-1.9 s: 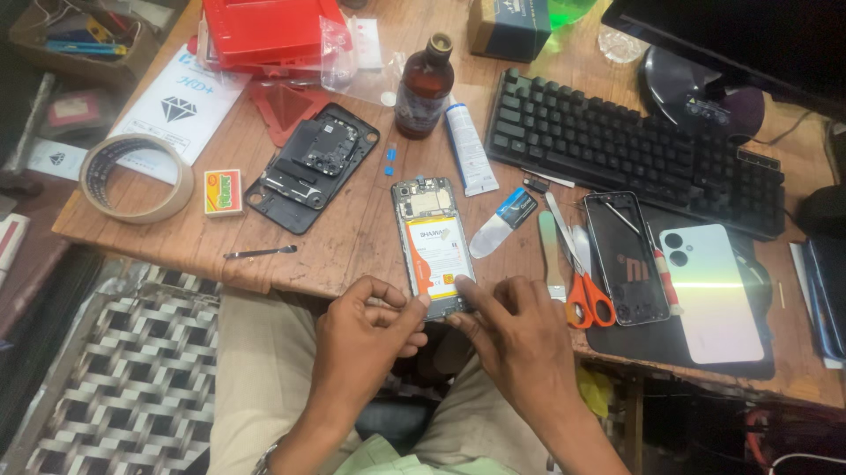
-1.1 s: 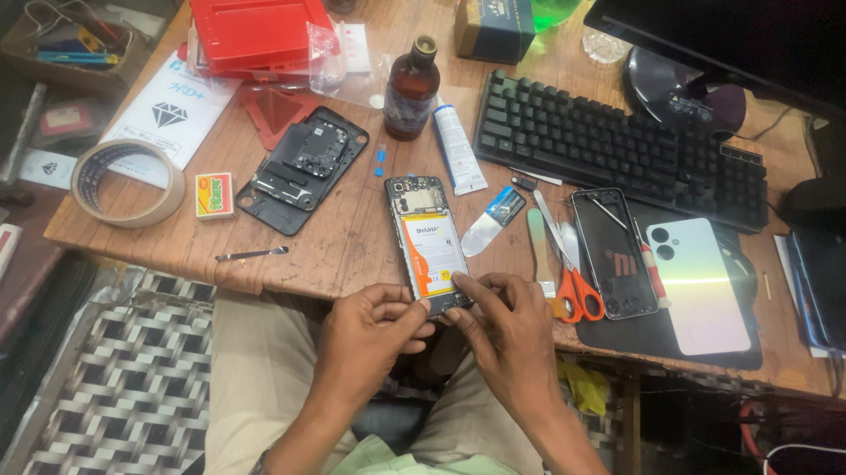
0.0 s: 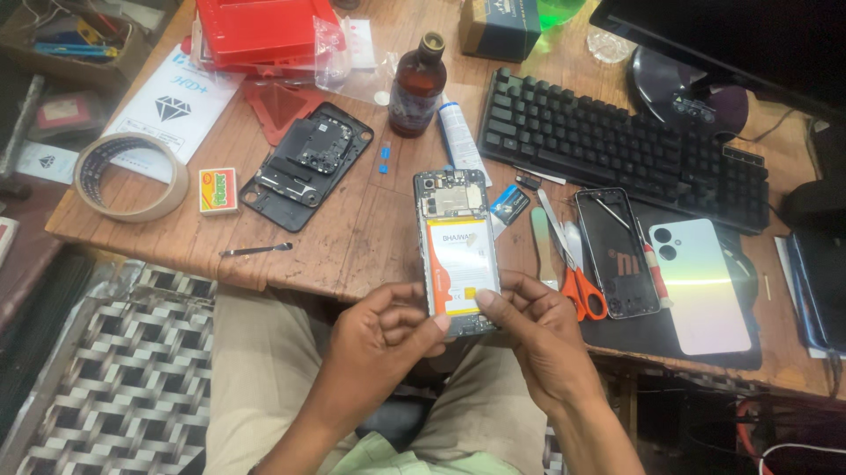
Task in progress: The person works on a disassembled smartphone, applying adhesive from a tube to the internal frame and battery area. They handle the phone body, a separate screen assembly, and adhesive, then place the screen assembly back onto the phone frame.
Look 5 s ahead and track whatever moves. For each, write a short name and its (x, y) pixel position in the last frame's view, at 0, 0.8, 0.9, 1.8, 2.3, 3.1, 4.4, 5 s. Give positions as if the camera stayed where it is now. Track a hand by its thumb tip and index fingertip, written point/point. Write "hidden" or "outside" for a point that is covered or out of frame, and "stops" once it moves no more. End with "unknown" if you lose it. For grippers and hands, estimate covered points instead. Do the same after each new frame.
opened smartphone body with battery: (457, 253) (457, 251) (454, 250) (455, 235) (457, 239) (455, 238) (443, 225) (447, 229)
left hand: (439, 323)/(433, 295) (451, 315)/(442, 270) (450, 313)/(440, 267) (439, 296)/(437, 253) (439, 299)/(438, 260) (439, 297)/(436, 256) (439, 284)/(430, 248) (442, 290)/(434, 235)
right hand: (485, 299)/(481, 288) (482, 302)/(477, 285) (481, 301)/(476, 284) (484, 267)/(489, 242) (486, 219)/(484, 207) (470, 214)/(479, 200) (643, 292)/(654, 271) (637, 320)/(635, 308)

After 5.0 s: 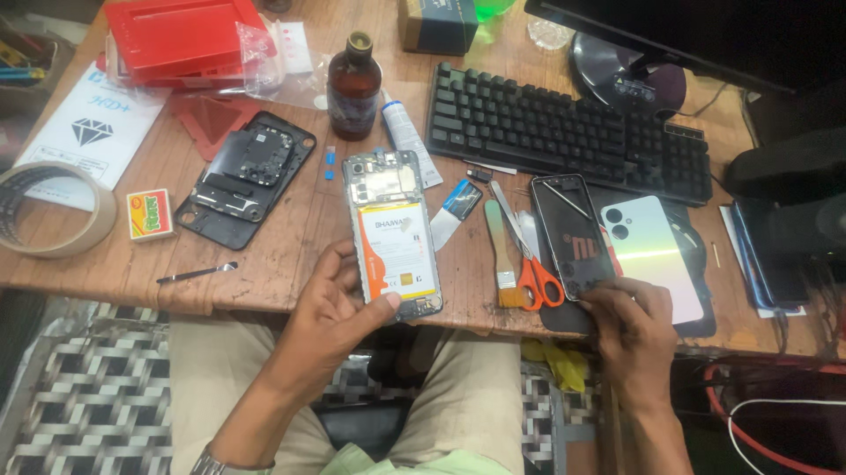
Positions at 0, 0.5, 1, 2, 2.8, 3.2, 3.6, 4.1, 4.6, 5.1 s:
opened smartphone body with battery: (393, 236) (395, 242) (394, 254) (414, 294) (390, 296) (385, 296) (389, 306) (387, 309) (370, 284) (365, 256)
black phone frame with camera cover: (574, 239) (623, 214) (597, 318) (604, 380) (538, 441) (553, 406) (474, 342) (484, 264) (516, 252) (468, 237)
left hand: (392, 301)/(381, 243) (394, 308)/(374, 240) (393, 312)/(377, 245) (401, 311)/(405, 273) (323, 269)/(415, 260) (317, 269)/(408, 252) (316, 280)/(405, 259) (324, 281)/(402, 255) (319, 254)/(395, 243) (342, 232)/(357, 203)
right hand: (594, 305)/(591, 294) (637, 281)/(639, 281) (684, 271)/(686, 271) (612, 275)/(608, 281) (566, 406)/(527, 348) (597, 426)/(540, 357) (458, 359)/(489, 299) (477, 281)/(504, 238) (501, 273)/(534, 233) (441, 266)/(472, 217)

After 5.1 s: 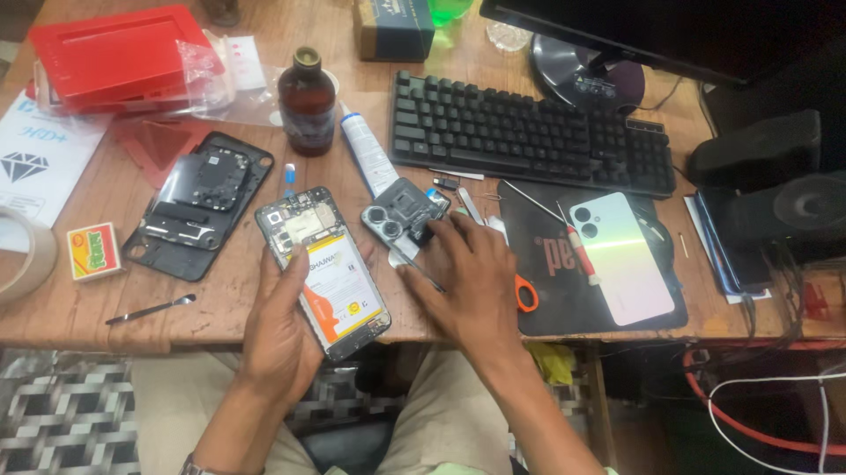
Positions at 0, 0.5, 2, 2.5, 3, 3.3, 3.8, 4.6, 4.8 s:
opened smartphone body with battery: (324, 272) (318, 269) (309, 281) (305, 281) (310, 282) (316, 282) (321, 289) stops
black phone frame with camera cover: (430, 244) (560, 238) (545, 243) stops
left hand: (297, 250)/(312, 216) (297, 238)/(305, 215) (294, 233)/(272, 224) (291, 235)/(256, 201) (297, 237)/(270, 211) (302, 238)/(269, 213) (307, 244)/(275, 222) (310, 249)/(307, 220) (311, 248)/(313, 221)
right hand: (406, 273)/(434, 221) (535, 251)/(570, 224) (531, 124)/(537, 123) (405, 236)/(400, 228) (380, 256)/(383, 237) (379, 261)/(382, 245) (379, 257)/(380, 245) (359, 245)/(373, 215) (355, 246)/(376, 216)

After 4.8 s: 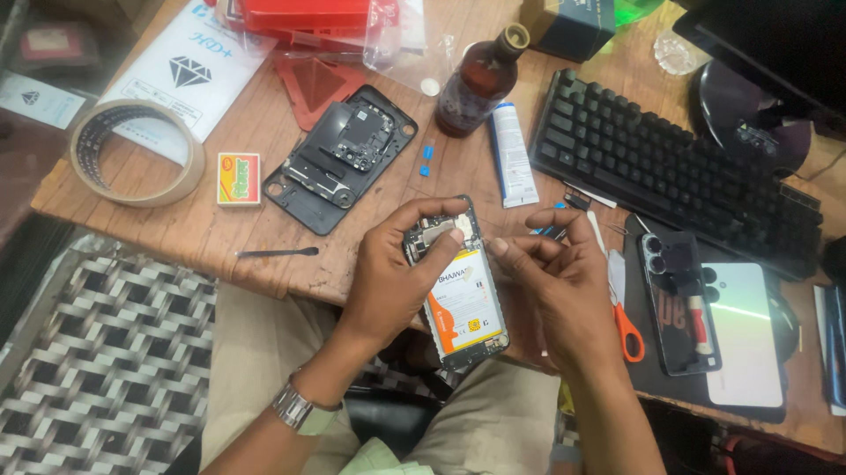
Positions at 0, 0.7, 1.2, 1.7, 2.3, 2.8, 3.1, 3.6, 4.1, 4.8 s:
left hand: (462, 238)/(467, 209) (468, 247)/(444, 183) (468, 240)/(441, 186) (466, 241)/(440, 183) (465, 243)/(442, 185) (466, 241)/(444, 192) (467, 243)/(447, 197) (467, 240)/(447, 198) (465, 243)/(440, 193) (469, 245)/(425, 192)
right hand: (501, 247)/(526, 222) (496, 247)/(534, 222) (496, 255)/(527, 227) (501, 253)/(533, 245) (500, 251)/(535, 244) (498, 248)/(534, 246) (495, 249)/(533, 244) (496, 248)/(531, 245) (489, 253)/(515, 236) (497, 270)/(514, 243)

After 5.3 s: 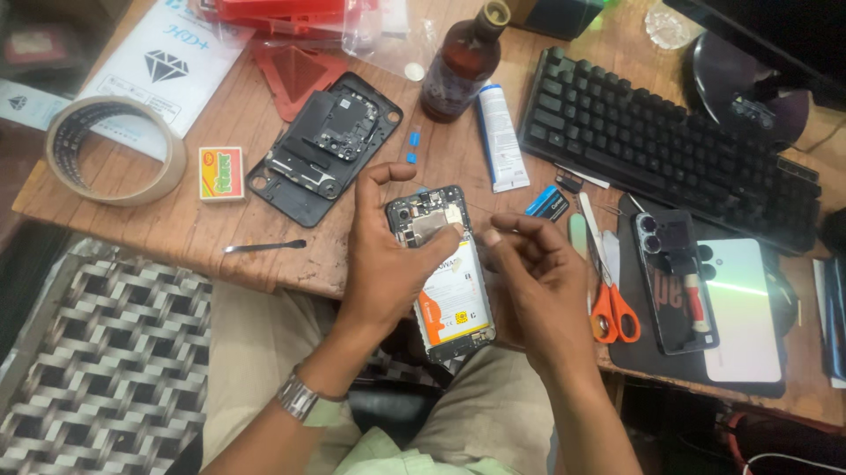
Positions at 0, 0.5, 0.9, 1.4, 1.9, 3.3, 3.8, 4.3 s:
opened smartphone body with battery: (442, 273) (440, 276) (441, 278) (444, 270) (436, 255) (446, 254) stops
left hand: (454, 230)/(415, 174) (451, 231)/(419, 175) (450, 235)/(418, 178) (450, 227)/(418, 173) (447, 215)/(427, 171) (447, 212)/(423, 168) (448, 215)/(425, 168) (445, 204)/(428, 168)
right hand: (492, 240)/(495, 222) (476, 235)/(471, 222) (478, 239)/(471, 225) (484, 234)/(477, 220) (572, 291)/(575, 263) (546, 235)/(546, 218) (548, 247)/(549, 214) (507, 159)/(533, 138)

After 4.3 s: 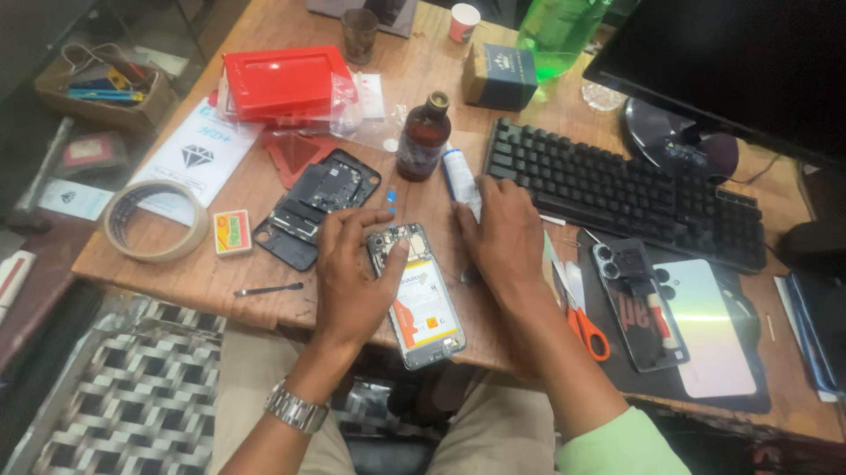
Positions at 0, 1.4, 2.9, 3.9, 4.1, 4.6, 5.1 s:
opened smartphone body with battery: (416, 294) (427, 307) stops
white and blue adhesive tube: (465, 189) (490, 247) (515, 292) (510, 294) (510, 294) (509, 294) (504, 287)
left hand: (403, 246)/(385, 219) (453, 182)/(476, 177) (427, 221)/(403, 251) (374, 261)/(392, 227) (382, 260)/(394, 227) (413, 265)/(403, 225) (413, 267)/(405, 226)
right hand: (457, 208)/(476, 190) (522, 259)/(515, 244) (525, 295)/(536, 277) (514, 297)/(520, 278) (515, 297)/(517, 276) (513, 296)/(514, 273) (511, 289)/(504, 266)

